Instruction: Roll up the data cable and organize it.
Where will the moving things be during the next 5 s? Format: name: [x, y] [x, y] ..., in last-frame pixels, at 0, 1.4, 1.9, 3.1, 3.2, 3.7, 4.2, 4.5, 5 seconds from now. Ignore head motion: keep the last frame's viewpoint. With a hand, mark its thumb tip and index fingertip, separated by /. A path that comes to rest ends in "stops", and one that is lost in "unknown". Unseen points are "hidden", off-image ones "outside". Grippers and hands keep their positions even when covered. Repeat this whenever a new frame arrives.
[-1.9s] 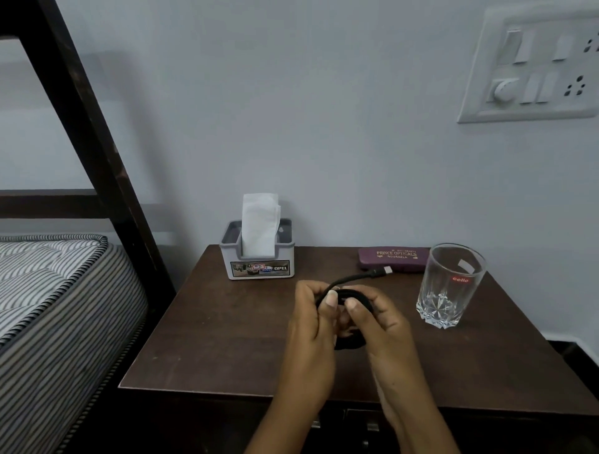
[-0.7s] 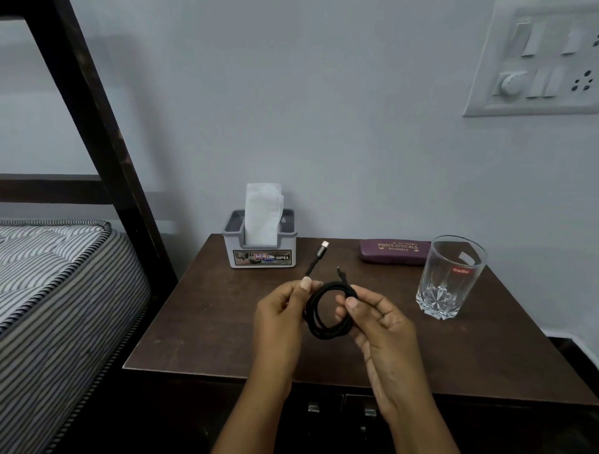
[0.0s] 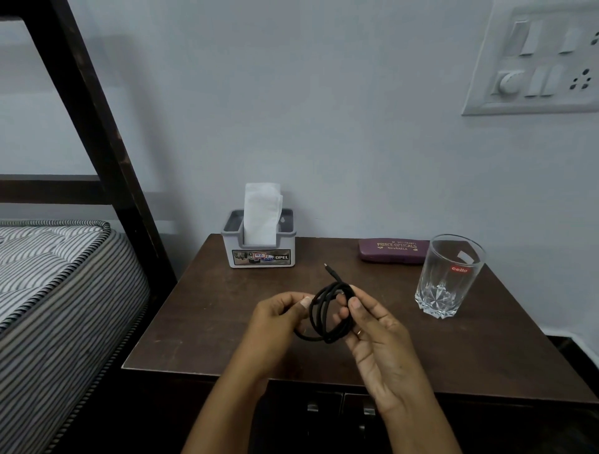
black data cable: [330, 312] [318, 306] [319, 310] [328, 323] [330, 323] [322, 324] [327, 314] stops
left hand: [308, 298]/[324, 301] [327, 290]/[333, 294] [308, 283]/[322, 288] [320, 292]/[331, 296] [328, 292]/[335, 297] [318, 296]/[323, 291] [324, 305]/[325, 287] [311, 302]/[317, 280] [318, 301]/[324, 286]
right hand: [349, 305]/[341, 288] [336, 302]/[333, 282] [332, 306]/[332, 289] [332, 306]/[330, 285] [335, 306]/[335, 284] [331, 311]/[329, 290] [338, 304]/[328, 290] [345, 302]/[335, 292] [343, 304]/[338, 287]

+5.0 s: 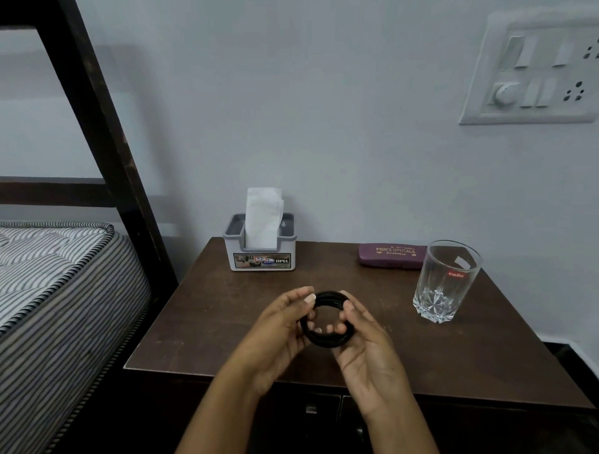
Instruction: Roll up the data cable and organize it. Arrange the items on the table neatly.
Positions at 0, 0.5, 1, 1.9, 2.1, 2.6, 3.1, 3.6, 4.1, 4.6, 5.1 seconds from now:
black data cable: [328, 319] [325, 322] [311, 323] [289, 322] [274, 325] [250, 328] stops
left hand: [317, 304]/[323, 290] [325, 313]/[330, 315] [310, 308]/[308, 316] [272, 296]/[280, 309] [263, 303]/[266, 308] [251, 320]/[252, 294] [240, 346]/[248, 302] [232, 322]/[232, 288] [213, 255]/[222, 257] [213, 246]/[228, 251] [219, 280]/[225, 269]
right hand: [342, 307]/[337, 291] [337, 306]/[334, 290] [318, 321]/[311, 291] [288, 315]/[287, 294] [278, 312]/[276, 299] [253, 318]/[255, 297] [256, 315]/[259, 291] [255, 311]/[259, 285] [300, 279]/[306, 256] [293, 283]/[293, 261] [267, 303]/[273, 272]

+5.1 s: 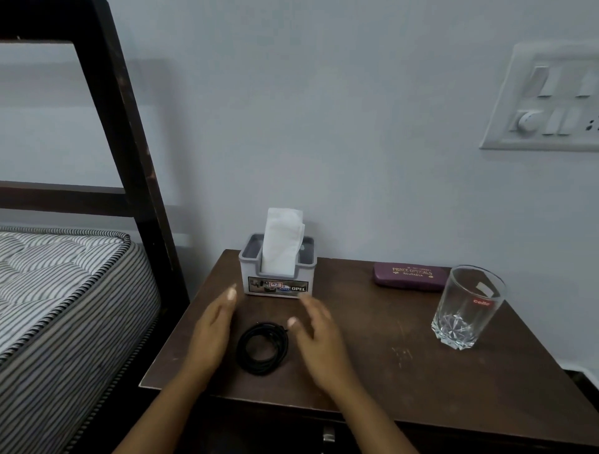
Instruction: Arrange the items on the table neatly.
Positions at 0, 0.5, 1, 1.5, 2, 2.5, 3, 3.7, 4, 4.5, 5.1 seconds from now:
black data cable: [262, 348] [319, 338] [376, 335] [376, 336] [376, 336] [376, 336] [376, 336] [376, 336] [376, 336] [376, 336] [387, 345]
clear drinking glass: [466, 308] [466, 308] [466, 308] [472, 304] [475, 343] [331, 343] [264, 312] stops
purple spectacle case: [413, 276] [413, 276] [413, 276] [413, 276] [413, 276] [413, 276] [413, 276] [413, 276] [410, 275] [379, 285] [378, 286]
left hand: [239, 297]/[242, 285] [328, 355]/[325, 309] [403, 347]/[386, 295] [502, 339]/[465, 286] [492, 392]/[471, 323] [345, 398]/[324, 326] [273, 347]/[257, 295] [383, 281]/[376, 268] [379, 267]/[377, 265] [349, 280]/[345, 274] [379, 335]/[369, 314]
right hand: [286, 322]/[292, 290] [329, 349]/[328, 316] [417, 353]/[408, 337] [467, 349]/[480, 306] [466, 388]/[484, 350] [329, 392]/[339, 350] [267, 347]/[274, 313] [465, 303]/[471, 294] [448, 277]/[449, 270] [418, 295]/[420, 281] [405, 358]/[384, 333]

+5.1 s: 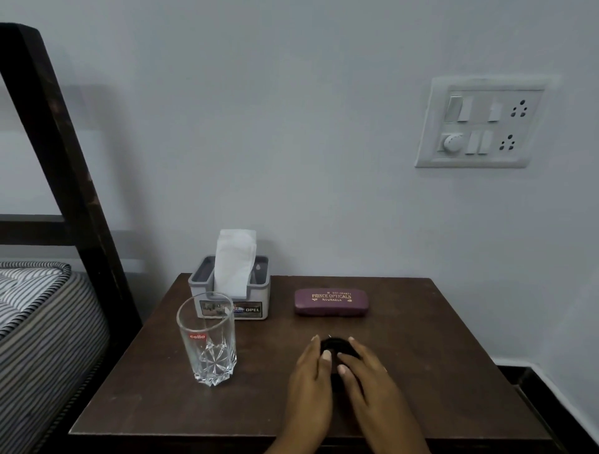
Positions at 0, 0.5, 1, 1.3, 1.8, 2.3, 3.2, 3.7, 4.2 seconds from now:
left hand: [327, 351]/[320, 330] [235, 378]/[194, 347] [230, 381]/[202, 337] [154, 316]/[173, 303] [172, 293]/[210, 291] [169, 298]/[207, 297] [237, 396]/[212, 339] [234, 385]/[216, 345] [225, 398]/[180, 341]
right hand: [346, 373]/[334, 348] [276, 407]/[280, 355] [222, 384]/[231, 339] [267, 350]/[276, 312] [261, 327]/[269, 297] [263, 331]/[270, 300] [302, 375]/[362, 320] [318, 367]/[355, 325] [315, 371]/[363, 332]

